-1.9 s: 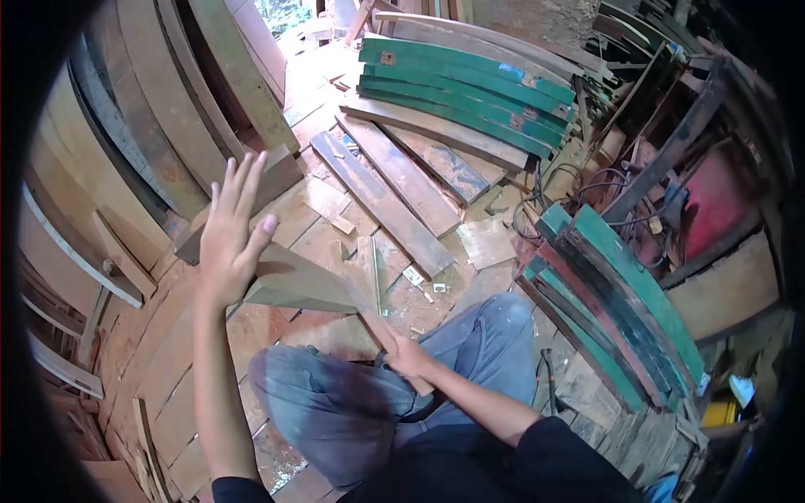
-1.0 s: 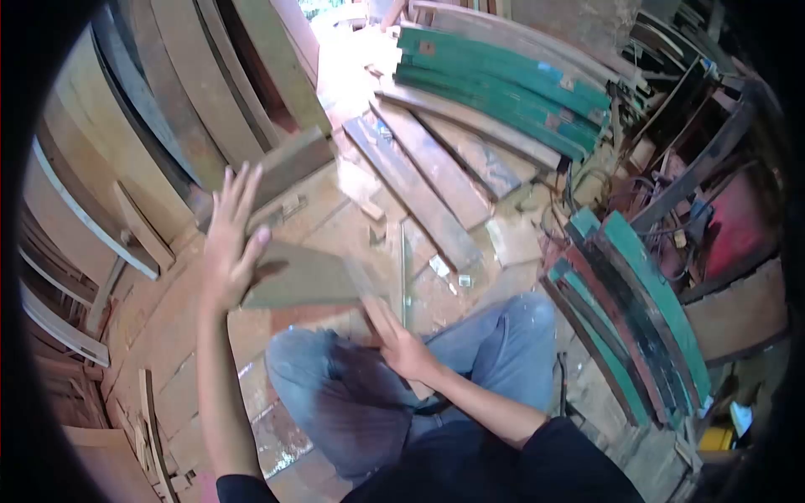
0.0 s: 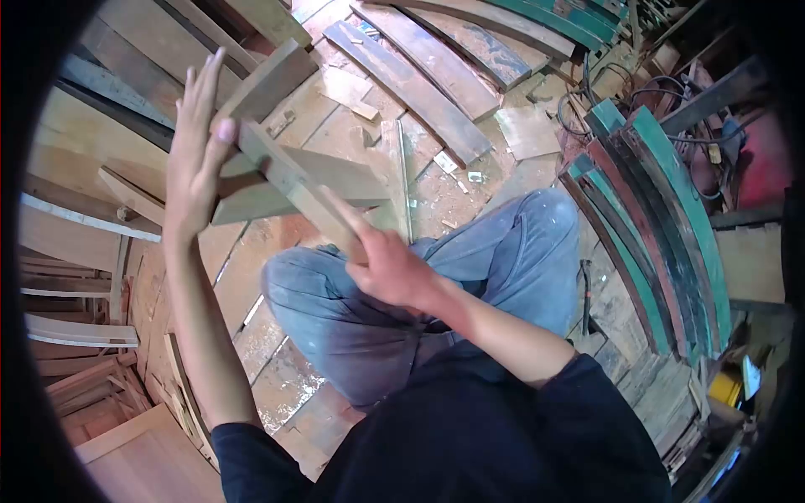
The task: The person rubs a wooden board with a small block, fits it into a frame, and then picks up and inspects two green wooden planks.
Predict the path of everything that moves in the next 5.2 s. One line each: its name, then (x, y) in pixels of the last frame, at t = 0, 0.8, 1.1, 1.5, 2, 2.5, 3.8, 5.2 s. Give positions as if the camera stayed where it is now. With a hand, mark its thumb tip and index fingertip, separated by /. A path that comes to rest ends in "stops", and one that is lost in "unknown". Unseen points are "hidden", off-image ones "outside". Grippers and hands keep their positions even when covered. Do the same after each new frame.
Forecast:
plain wooden board: (308, 186) (290, 206) (270, 220) (268, 215) (275, 188) (362, 106) (254, 177) (264, 213)
long wooden sanding block: (314, 201) (275, 229) (340, 220) (383, 221) (343, 208) (434, 193) (324, 194) (364, 201)
left hand: (229, 121)/(221, 54) (186, 176)/(179, 118) (179, 207)/(167, 151) (154, 194)/(155, 143) (179, 118)/(184, 80) outside (212, 74)/(207, 38) (163, 174)/(141, 136)
right hand: (362, 260)/(346, 189) (343, 278)/(313, 212) (361, 259)/(344, 202) (395, 245)/(379, 200) (361, 243)/(343, 175) (421, 214)/(412, 196) (359, 249)/(343, 176) (378, 221)/(356, 171)

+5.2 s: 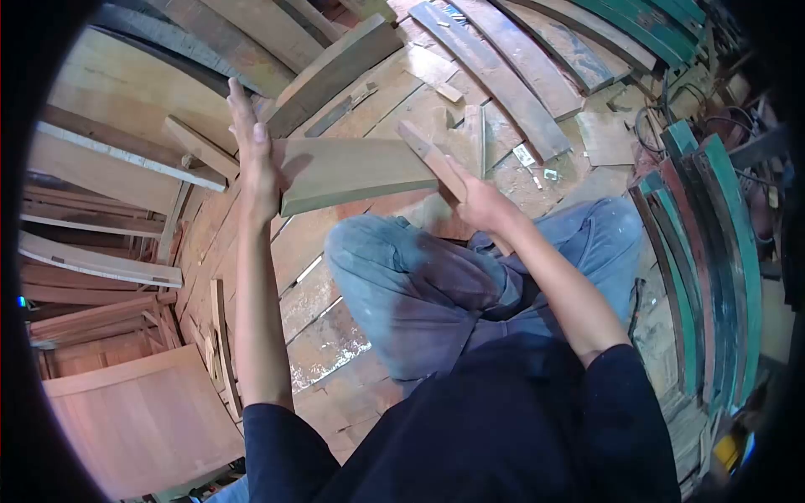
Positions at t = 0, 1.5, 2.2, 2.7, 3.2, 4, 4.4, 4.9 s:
plain wooden board: (352, 172) (386, 149) (350, 179) (358, 178) (334, 177) (323, 179) (324, 169) (301, 142)
long wooden sanding block: (447, 179) (387, 174) (370, 199) (342, 203) (469, 127) (421, 126) stops
left hand: (254, 119)/(228, 83) (291, 68)/(280, 34) (249, 161)/(225, 120) (248, 170)/(224, 127) (267, 164)/(256, 116) (257, 155)/(248, 104) (198, 175)/(217, 143) (242, 143)/(240, 123)
right hand: (457, 201)/(442, 149) (428, 222)/(417, 157) (403, 246)/(384, 190) (400, 250)/(376, 192) (470, 154)/(468, 115) (357, 205)/(333, 139) (383, 189)/(375, 131) (269, 155)/(281, 87)

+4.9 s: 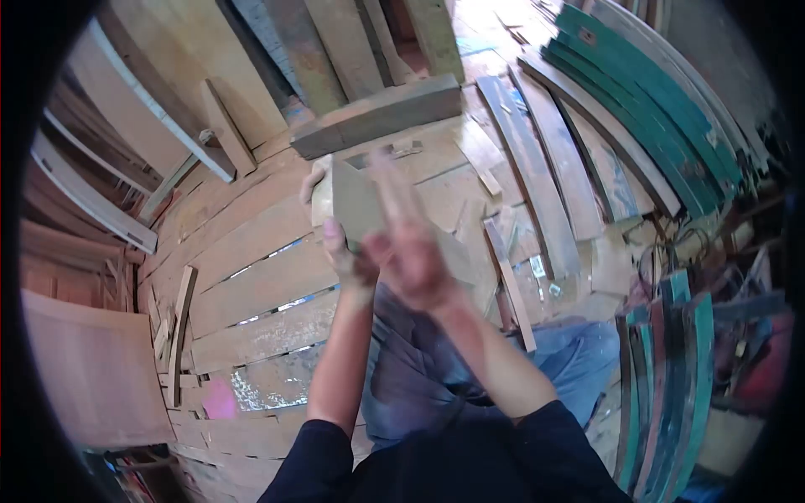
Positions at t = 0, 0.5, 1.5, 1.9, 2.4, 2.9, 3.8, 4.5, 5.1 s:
plain wooden board: (367, 214) (399, 245) (284, 155) (276, 145) (254, 170) (231, 147) (223, 134) (231, 126) (239, 124)
left hand: (327, 215)/(317, 172) (356, 272)/(336, 202) (358, 321)/(343, 302) stops
right hand: (362, 252)/(387, 164) (447, 288)/(472, 236) (275, 182)/(281, 165) (271, 169)/(277, 155) (240, 182)/(243, 164) (219, 145)/(225, 131) (234, 122)/(231, 94) (204, 118)/(204, 93) (217, 137)/(204, 120)

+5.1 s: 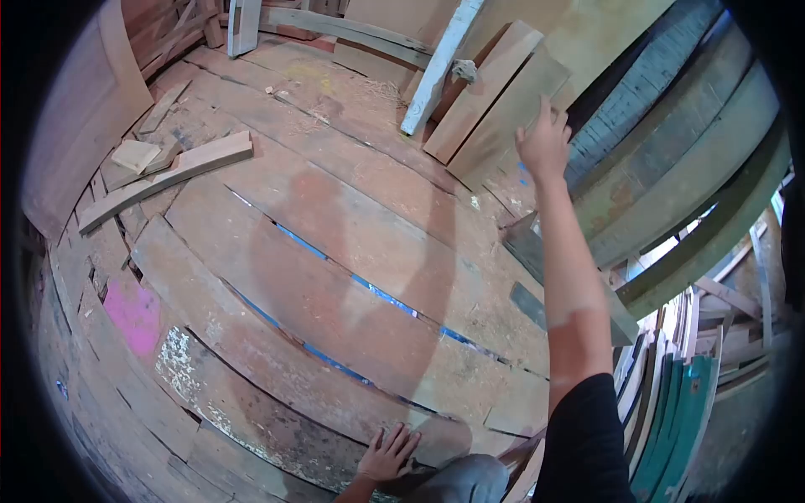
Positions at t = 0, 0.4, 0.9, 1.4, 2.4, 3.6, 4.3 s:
long wooden sanding block: hidden hidden (516, 466) (585, 498) (563, 486) stops
left hand: (412, 463)/(417, 436) (413, 462)/(417, 437) (411, 459)/(422, 436) (481, 481)/(494, 461) outside/(541, 489) outside/(549, 496) unknown
right hand: (524, 129)/(545, 94) (541, 393)/(570, 372) outside/(508, 501) outside outside unknown

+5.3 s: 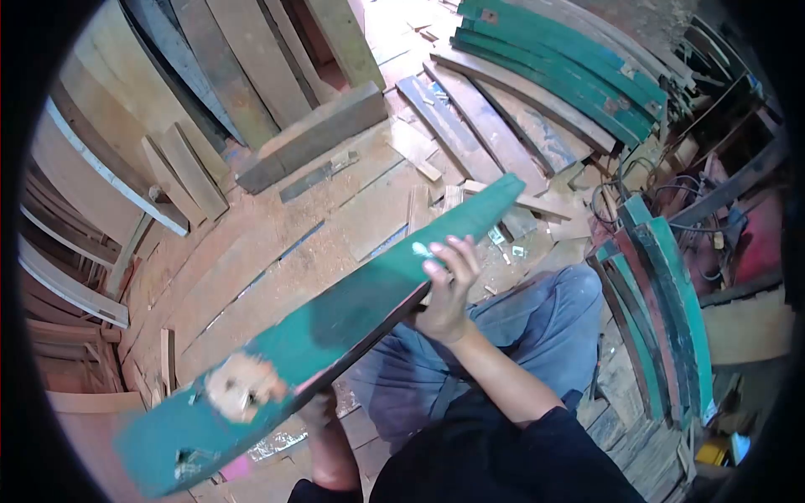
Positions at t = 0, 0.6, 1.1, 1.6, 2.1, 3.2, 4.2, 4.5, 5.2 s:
green plank with chipped patch: (346, 321) (350, 323) (333, 329) (304, 328) (377, 354) (387, 386) (336, 363) (351, 368) (342, 165)
left hand: (313, 394)/(297, 359) (234, 367)/(246, 343) (271, 362)/(271, 317) (309, 388)/(291, 343) (262, 381)/(260, 342) (336, 401)/(353, 391) (318, 368)/(306, 323) (314, 384)/(330, 347) (261, 179)/(296, 135)
right hand: (401, 283)/(419, 260) (429, 299)/(419, 243) (428, 305)/(449, 281) (430, 312)/(444, 272) (524, 304)/(555, 239) (517, 301)/(522, 252) (521, 254)/(515, 240) (523, 253)/(521, 235) (492, 250)/(518, 187)

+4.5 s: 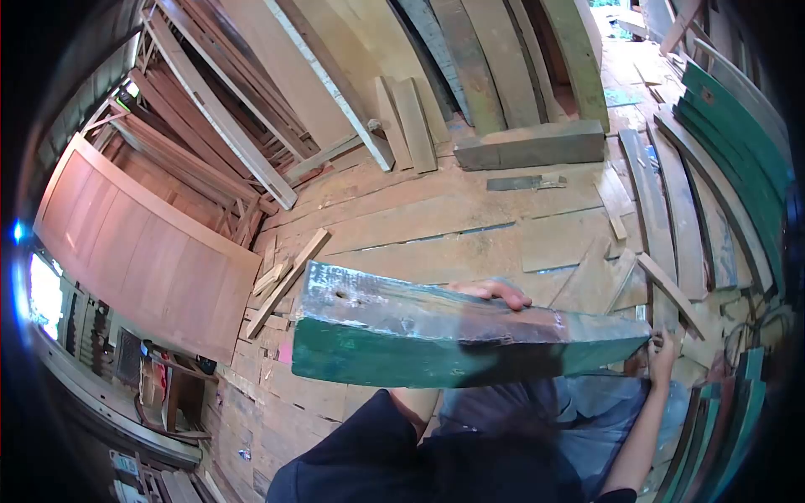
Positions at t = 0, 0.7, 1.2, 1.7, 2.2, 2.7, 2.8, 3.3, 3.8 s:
green plank with chipped patch: (465, 342) (551, 182) (761, 116) (774, 140) hidden hidden hidden hidden hidden
left hand: (450, 314)/(482, 294) (493, 160)/(529, 142) (621, 319)/(623, 292) (626, 323)/(627, 293) stops
right hand: (651, 346)/(659, 328) (629, 316)/(674, 273) unknown

